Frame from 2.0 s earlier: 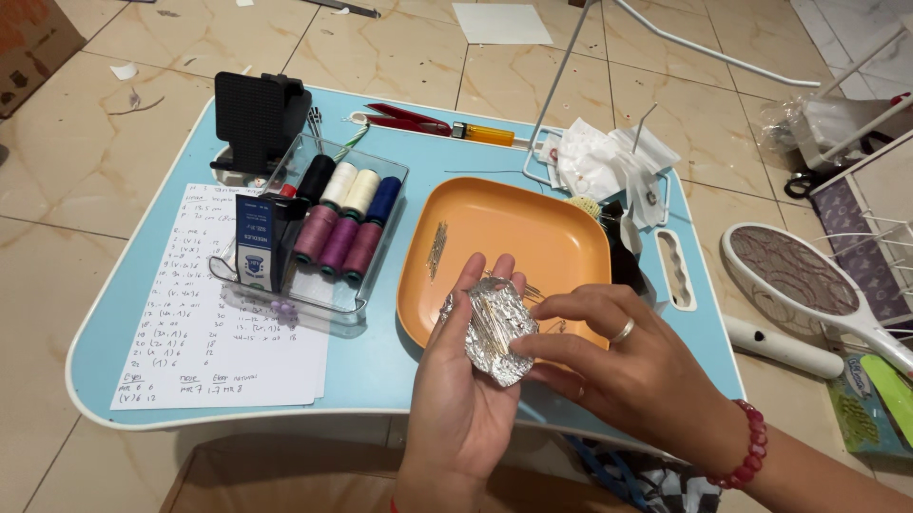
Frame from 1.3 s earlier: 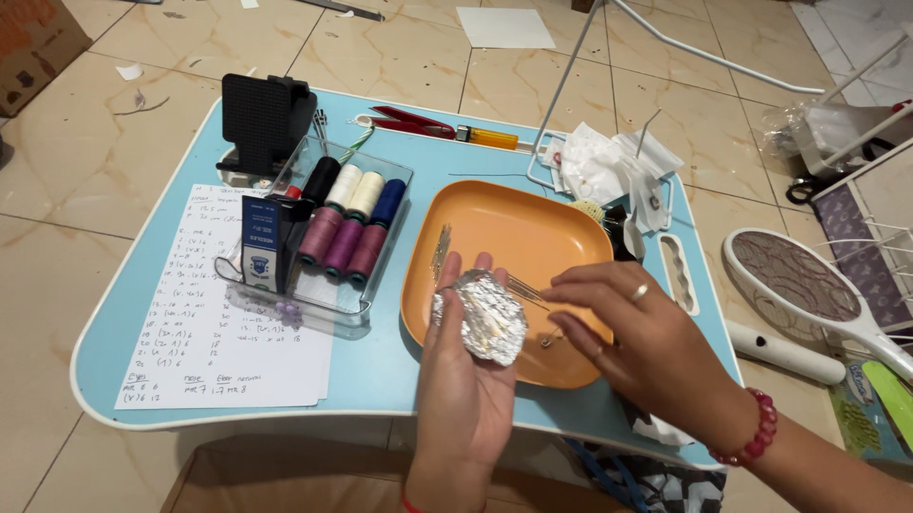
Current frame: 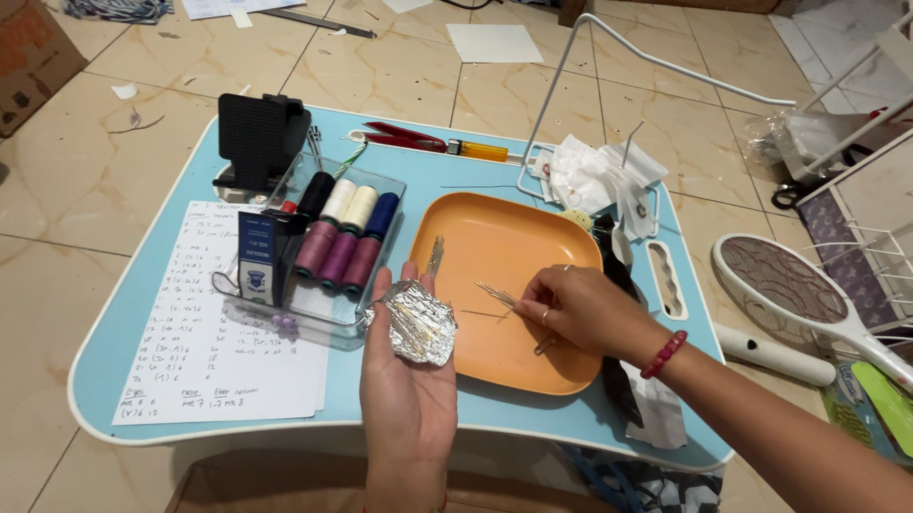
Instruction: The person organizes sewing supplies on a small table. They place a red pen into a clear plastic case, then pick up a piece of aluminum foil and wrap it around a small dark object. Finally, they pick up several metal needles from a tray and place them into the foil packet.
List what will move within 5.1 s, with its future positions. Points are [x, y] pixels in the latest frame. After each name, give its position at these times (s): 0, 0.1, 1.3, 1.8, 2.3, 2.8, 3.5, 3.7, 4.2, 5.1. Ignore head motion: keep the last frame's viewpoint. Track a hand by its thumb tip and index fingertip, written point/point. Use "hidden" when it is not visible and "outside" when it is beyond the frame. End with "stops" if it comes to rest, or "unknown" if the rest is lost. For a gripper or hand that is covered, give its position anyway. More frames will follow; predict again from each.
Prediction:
aluminum foil packet of needles: [418, 323] [410, 325] [387, 326] [389, 325] [390, 325] [421, 330] [434, 329] [420, 325] [364, 327] [364, 325]
small pinch of metal needles: hidden hidden hidden [453, 230] [457, 243] [465, 257] [433, 306] hidden hidden hidden
left hand: [373, 309]/[387, 268] [364, 312]/[376, 272] [340, 312]/[353, 270] [344, 311]/[358, 271] [344, 312]/[359, 270] [374, 312]/[392, 272] [390, 319]/[412, 270] [371, 316]/[392, 271] [313, 324]/[328, 276] [313, 321]/[331, 272]
right hand: [522, 309]/[535, 307] [514, 288]/[521, 280] [443, 273]/[452, 262] [457, 245]/[453, 238] [454, 260]/[450, 258] [473, 280]/[462, 278] [452, 325]/[440, 307] [471, 287]/[459, 275] [469, 293]/[468, 282] [489, 281]/[491, 270]

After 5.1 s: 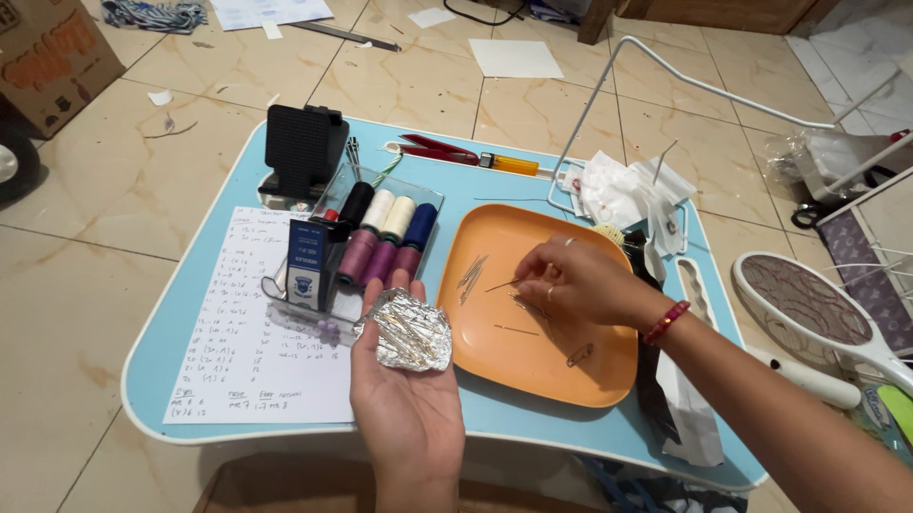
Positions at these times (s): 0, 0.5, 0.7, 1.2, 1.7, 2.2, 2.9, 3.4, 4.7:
aluminum foil packet of needles: [409, 332] [412, 328] [414, 328] [413, 331] [421, 335] [431, 334] [472, 336] [478, 338] [421, 338]
bunch of metal needles: [469, 276] [469, 276] [462, 275] [460, 279] [481, 272] [477, 278] [472, 318] hidden hidden
single metal needle: hidden hidden hidden hidden hidden hidden [490, 275] [490, 275] [468, 283]
left hand: [363, 326]/[376, 279] [364, 323]/[380, 277] [365, 322]/[381, 277] [365, 327]/[381, 280] [375, 329]/[389, 282] [385, 324]/[400, 280] [432, 325]/[453, 278] [436, 328]/[461, 280] [374, 331]/[390, 287]
right hand: [525, 292]/[527, 281] [486, 285]/[484, 277] [476, 281]/[472, 268] [467, 287]/[484, 277] [488, 283]/[481, 277] [493, 280]/[485, 273] [484, 334]/[488, 331] [485, 334]/[484, 314] [475, 284]/[481, 279]

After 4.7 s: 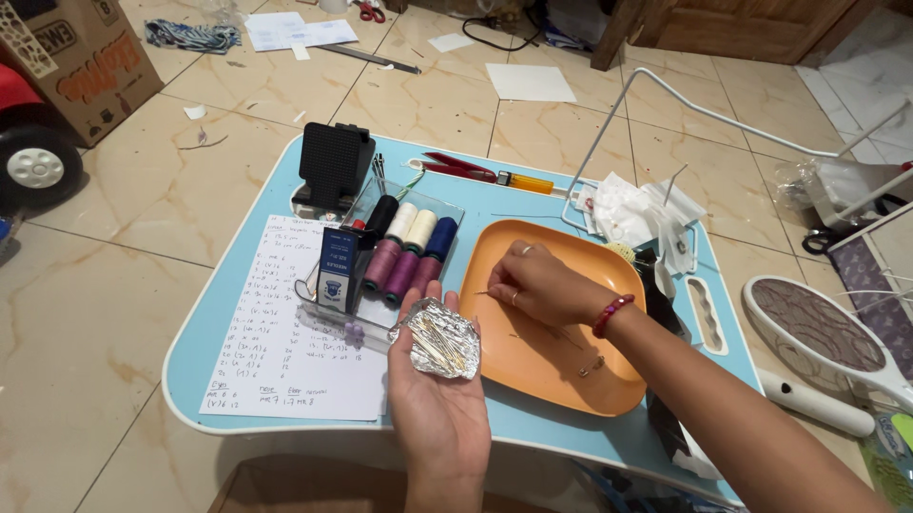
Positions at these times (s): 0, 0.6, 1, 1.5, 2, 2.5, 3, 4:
aluminum foil packet of needles: [442, 341] [473, 342] [488, 346] [496, 353] [512, 366] [567, 364] [596, 374] [601, 397]
single metal needle: [485, 292] [504, 299] [526, 315] [510, 335] hidden hidden hidden hidden
left hand: [398, 332]/[413, 291] [431, 332]/[449, 291] [447, 335]/[468, 292] [459, 338]/[482, 297] [471, 351]/[495, 305] [534, 362]/[549, 320] [594, 388]/[588, 341] [599, 391]/[579, 353]
right hand: [492, 293]/[497, 289] [523, 313]/[510, 293] [535, 339]/[516, 316] [515, 356]/[506, 325] [552, 372]/[548, 374] [593, 361]/[585, 364] [626, 386]/[608, 374] [654, 439]/[622, 398]

